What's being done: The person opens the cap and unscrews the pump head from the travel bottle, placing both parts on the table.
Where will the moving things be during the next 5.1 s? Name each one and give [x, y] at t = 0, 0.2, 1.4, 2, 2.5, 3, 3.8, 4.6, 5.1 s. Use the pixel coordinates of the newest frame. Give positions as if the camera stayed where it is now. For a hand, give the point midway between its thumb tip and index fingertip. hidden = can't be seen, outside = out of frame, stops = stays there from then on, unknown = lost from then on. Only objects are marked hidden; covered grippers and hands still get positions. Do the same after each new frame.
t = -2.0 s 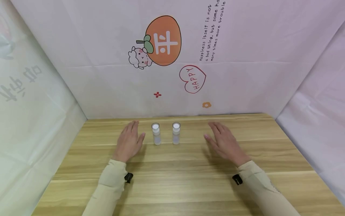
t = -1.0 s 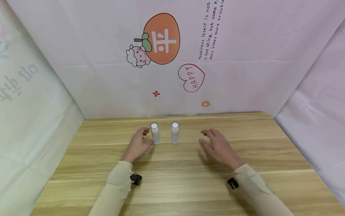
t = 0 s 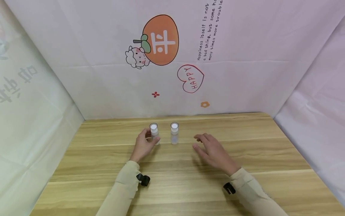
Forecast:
clear travel bottle: [155, 137] [155, 137] [162, 144] [168, 146] [172, 149] [173, 150] [174, 148] [175, 145] [175, 145]
clear plastic cap: [154, 128] [154, 128] [171, 138] [180, 144] [183, 147] [184, 147] [186, 146] [187, 144] [188, 143]
white pump head: [154, 130] [154, 129] [169, 139] [177, 145] [182, 148] [183, 148] [185, 146] [185, 144] [186, 144]
left hand: [160, 134] [160, 134] [170, 143] [176, 148] [179, 151] [179, 151] [180, 149] [181, 146] [182, 146]
right hand: [197, 142] [197, 142] [190, 144] [189, 146] [186, 148] [187, 148] [189, 148] [190, 145] [191, 144]

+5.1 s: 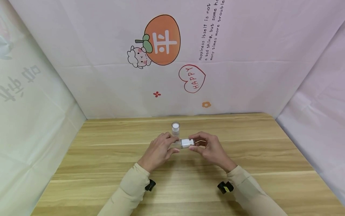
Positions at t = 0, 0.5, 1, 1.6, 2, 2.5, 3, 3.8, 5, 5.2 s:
clear travel bottle: [176, 145] [176, 146] [175, 147] [172, 148] [171, 149] [172, 151] stops
clear plastic cap: [189, 143] [189, 144] [189, 143] [194, 142] [201, 140] [209, 136] [211, 134] stops
white pump head: [187, 143] [187, 144] [186, 144] [183, 145] [182, 145] [183, 148] [185, 149] stops
left hand: [183, 146] [184, 147] [183, 148] [180, 149] [178, 150] [180, 152] stops
right hand: [192, 144] [192, 144] [192, 144] [197, 143] [202, 139] [208, 135] [211, 132] [215, 130] stops

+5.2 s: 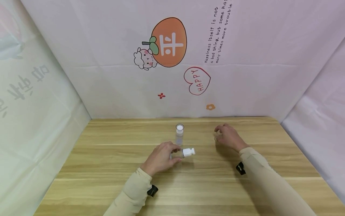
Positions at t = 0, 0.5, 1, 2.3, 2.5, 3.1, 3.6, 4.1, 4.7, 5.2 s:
white pump head: [188, 152] [189, 152] [188, 150] [187, 145] [187, 145] [189, 146] stops
right hand: [219, 135] [220, 134] [218, 132] [202, 144] [200, 146] [195, 147] [192, 147] stops

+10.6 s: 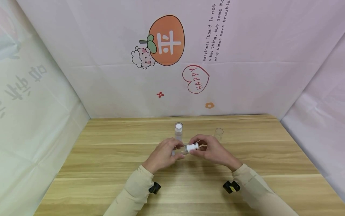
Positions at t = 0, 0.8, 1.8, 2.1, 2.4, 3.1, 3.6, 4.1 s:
white pump head: [192, 147] [198, 147] [225, 144] [231, 142] [233, 140] [232, 136] stops
right hand: [193, 149] [198, 148] [224, 144] [231, 142] [233, 140] [234, 137] stops

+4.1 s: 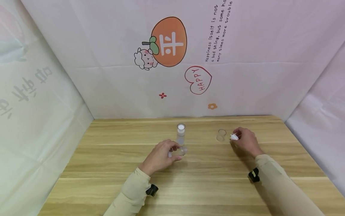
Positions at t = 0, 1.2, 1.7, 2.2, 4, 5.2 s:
clear travel bottle: [177, 152] [167, 146] [158, 141] [149, 137] [137, 137] [136, 137]
left hand: [184, 153] [174, 146] [165, 140] [156, 137] [140, 134] [139, 135]
right hand: [235, 138] [237, 137] [230, 141] [222, 145] [213, 153] [213, 153]

